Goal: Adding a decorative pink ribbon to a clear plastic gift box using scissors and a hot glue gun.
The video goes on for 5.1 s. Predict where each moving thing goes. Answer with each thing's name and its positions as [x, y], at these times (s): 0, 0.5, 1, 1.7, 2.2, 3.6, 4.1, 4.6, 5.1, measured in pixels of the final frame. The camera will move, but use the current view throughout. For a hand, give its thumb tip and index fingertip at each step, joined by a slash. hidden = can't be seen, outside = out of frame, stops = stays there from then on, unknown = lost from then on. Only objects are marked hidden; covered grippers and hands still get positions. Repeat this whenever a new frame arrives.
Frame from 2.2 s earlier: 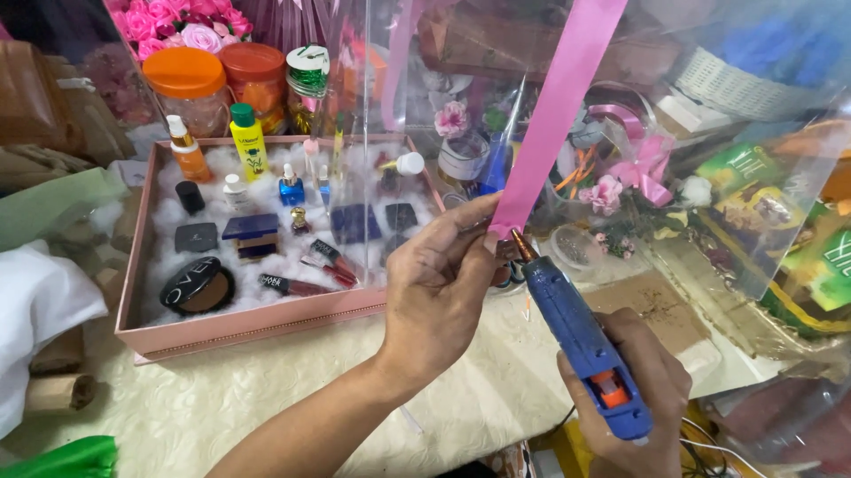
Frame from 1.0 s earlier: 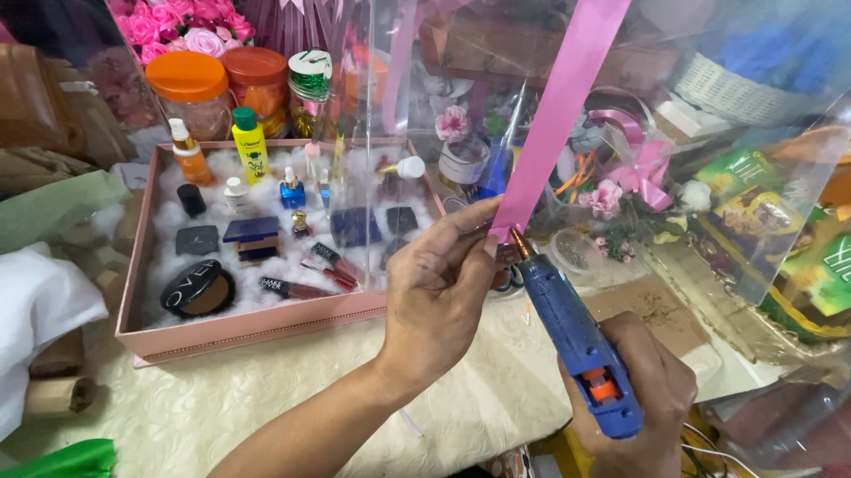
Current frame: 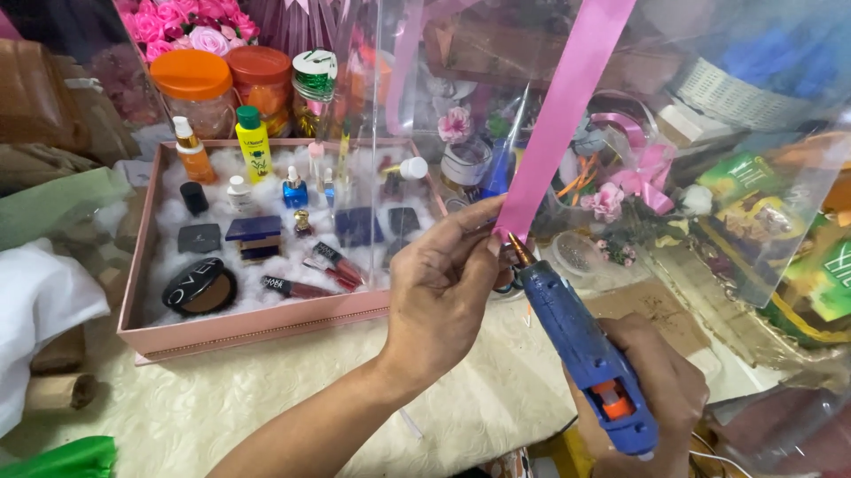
blue hot glue gun: [580, 345] [570, 335] [572, 331] [581, 336] [694, 373] [657, 332] stops
pink ribbon strip: [566, 109] [564, 110] [564, 110] [561, 109] [554, 117] [552, 127] [554, 121] [550, 124] [548, 128]
clear plastic gift box cover: [592, 130] [590, 132] [590, 131] [588, 130] [586, 136] [578, 145] [579, 136] stops
left hand: [495, 239]/[512, 199] [492, 244]/[512, 197] [493, 241]/[512, 199] [494, 237]/[510, 197] [495, 239]/[503, 195] [495, 238]/[506, 193] [500, 241]/[512, 188] [500, 254]/[516, 179] [490, 235]/[518, 182]
right hand: [581, 347]/[585, 350] [567, 340]/[586, 337] [565, 338]/[587, 342] [580, 339]/[602, 347] [657, 380]/[674, 373] [585, 248]/[590, 231] [548, 217]/[536, 205] [555, 194]/[540, 194] [521, 212]/[539, 198]

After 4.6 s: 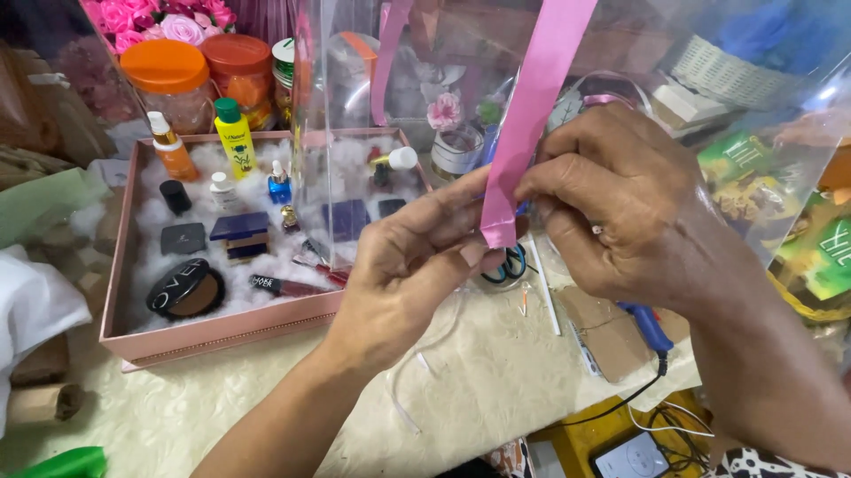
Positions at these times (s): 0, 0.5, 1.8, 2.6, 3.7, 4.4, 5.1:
pink ribbon strip: [532, 109] [530, 113] [538, 107] [556, 78] [549, 69] [552, 72] [558, 81]
clear plastic gift box cover: [565, 117] [567, 118] [567, 115] [571, 102] [565, 93] [569, 93] [574, 101]
left hand: [483, 248]/[499, 169] [472, 229]/[500, 171] [443, 211]/[492, 176] [436, 205]/[493, 190] [440, 226]/[497, 203] [471, 253]/[500, 213] [470, 250]/[504, 175]
right hand: [539, 182]/[524, 183] [505, 202]/[523, 188] [517, 206]/[503, 208] [492, 200]/[485, 209] [475, 220]/[477, 208] [478, 209]/[480, 207] [467, 216]/[471, 217]

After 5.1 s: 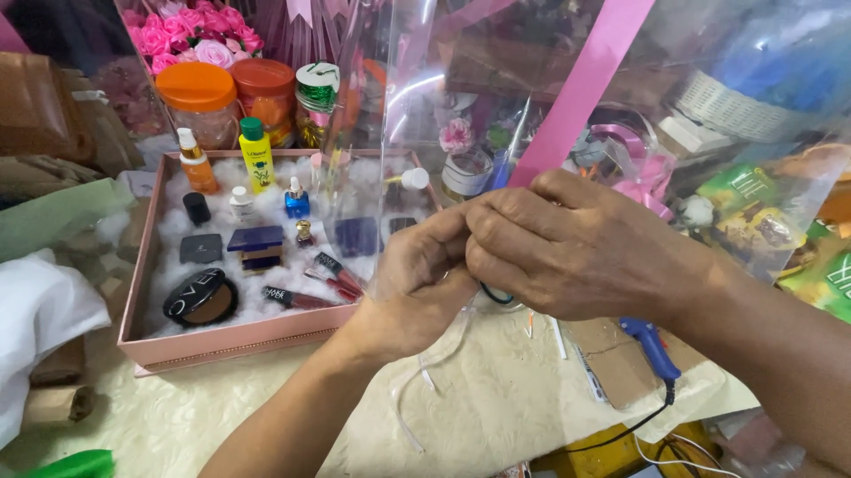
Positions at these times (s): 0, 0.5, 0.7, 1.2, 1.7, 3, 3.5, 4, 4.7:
pink ribbon strip: [568, 114] [570, 120] [556, 124] [555, 125] [561, 125] [554, 126] [526, 141] [573, 146] [614, 169]
clear plastic gift box cover: [582, 133] [583, 133] [578, 137] [579, 139] [584, 138] [574, 146] [532, 157] [504, 173] [460, 180]
left hand: [481, 269]/[515, 198] [469, 277]/[512, 185] [472, 270]/[507, 180] [470, 267]/[503, 180] [473, 266]/[505, 178] [470, 272]/[504, 177] [433, 268]/[468, 186] [375, 279]/[439, 241] [348, 321]/[403, 289]
right hand: [480, 236]/[484, 237] [525, 252]/[514, 260] [536, 278]/[515, 279] [534, 285]/[489, 267] [538, 295]/[514, 275] [782, 303]/[775, 307] [542, 267]/[541, 240] [578, 208]/[517, 205] [558, 201]/[532, 186]

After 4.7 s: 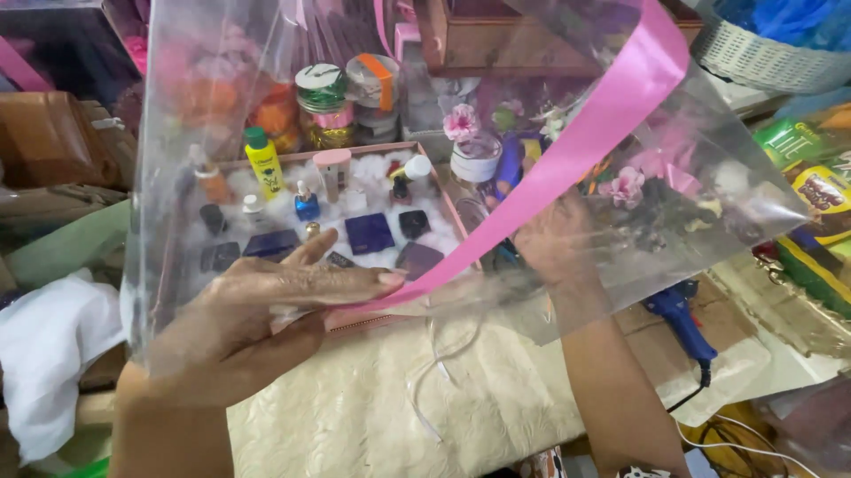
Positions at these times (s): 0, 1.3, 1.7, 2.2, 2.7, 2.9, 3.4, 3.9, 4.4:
pink ribbon strip: [585, 139] [444, 182] [395, 162] [363, 185] [357, 216] [352, 218] [340, 225] [341, 230] [321, 233]
clear plastic gift box cover: [445, 166] [442, 188] [419, 183] [409, 203] [405, 207] [400, 210] [383, 216] [374, 224] [360, 233]
left hand: [331, 315]/[376, 281] [367, 337]/[376, 295] [345, 304]/[350, 263] [349, 336]/[364, 322] [371, 448]/[394, 417] outside/[353, 430] [333, 362]/[293, 264] [347, 322]/[299, 274] [353, 310]/[301, 283]
right hand: [559, 178]/[533, 165] [563, 213]/[543, 205] [659, 226]/[610, 201] [587, 288]/[653, 224] [565, 306]/[616, 247] [556, 307]/[606, 250] [550, 320]/[597, 266] [545, 320]/[597, 269] [368, 429]/[349, 398]

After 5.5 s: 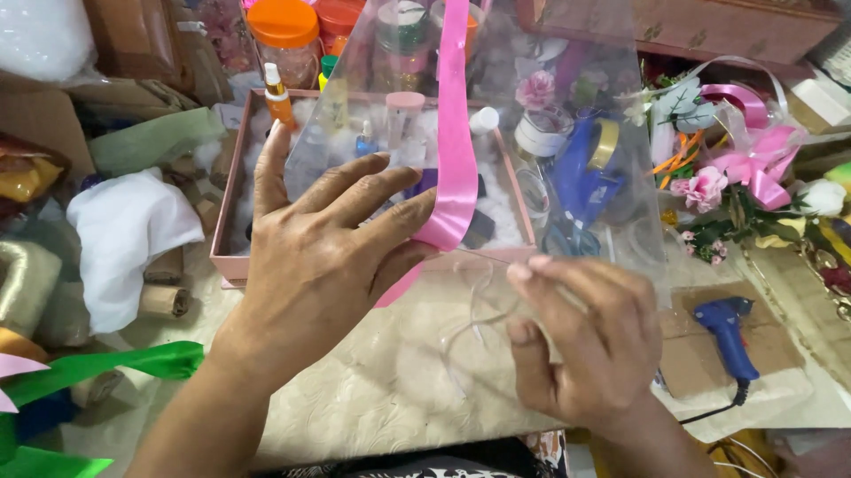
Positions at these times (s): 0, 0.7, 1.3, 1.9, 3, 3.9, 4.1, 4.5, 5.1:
pink ribbon strip: [456, 159] [482, 141] [537, 261] [542, 272] [578, 252] [576, 261] [577, 265] [569, 269] [565, 282]
clear plastic gift box cover: [492, 159] [481, 148] [484, 160] [482, 161] [487, 171] [519, 171] [522, 173] [519, 173] [508, 180]
left hand: [441, 237]/[429, 206] [415, 222]/[419, 211] [398, 217]/[419, 207] [404, 222]/[419, 204] [415, 187]/[421, 182] [419, 187]/[444, 189] [424, 191]/[446, 195] [431, 200]/[448, 197] [427, 218]/[430, 218]
right hand: [514, 322]/[517, 276] [459, 270]/[467, 252] [485, 444]/[453, 423] [464, 461]/[401, 453] [418, 339]/[402, 318] [425, 294]/[408, 300] [422, 292]/[413, 295] [424, 295]/[413, 290] [414, 305]/[409, 294]

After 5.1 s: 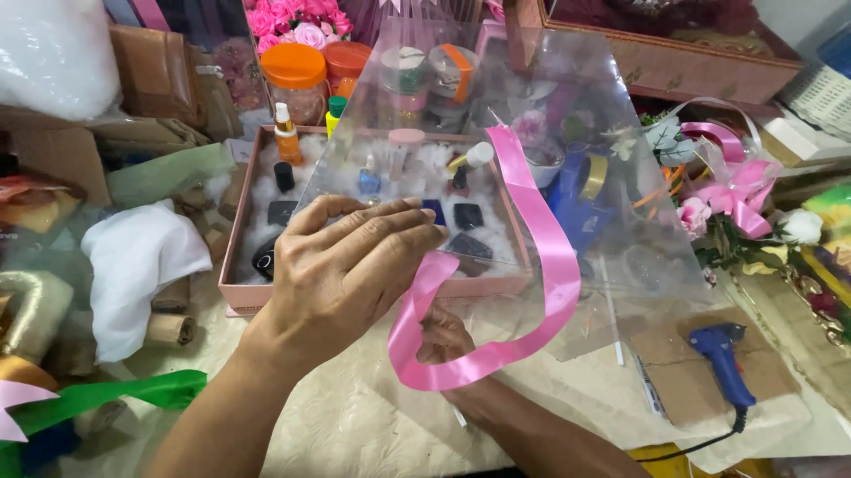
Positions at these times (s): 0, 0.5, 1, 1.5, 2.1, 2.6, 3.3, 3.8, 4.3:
pink ribbon strip: [558, 305] [562, 308] [559, 308] [562, 312] [548, 319] [579, 332] [593, 322] [599, 311] hidden
clear plastic gift box cover: [503, 210] [503, 210] [502, 212] [500, 209] [494, 206] [525, 209] [519, 213] [516, 209] [512, 205]
left hand: [430, 245]/[431, 245] [439, 256]/[427, 261] [424, 243]/[415, 249] [449, 265]/[428, 261] [438, 258]/[426, 262] [466, 286]/[463, 288] [454, 265]/[474, 260] [441, 262]/[464, 266] [449, 263]/[461, 262]
right hand: [413, 330]/[408, 319] [422, 325]/[410, 323] [418, 322]/[408, 323] [410, 323]/[404, 321] [415, 327]/[406, 321] [415, 309]/[399, 303] [439, 334]/[419, 329] [482, 380]/[469, 349] unknown

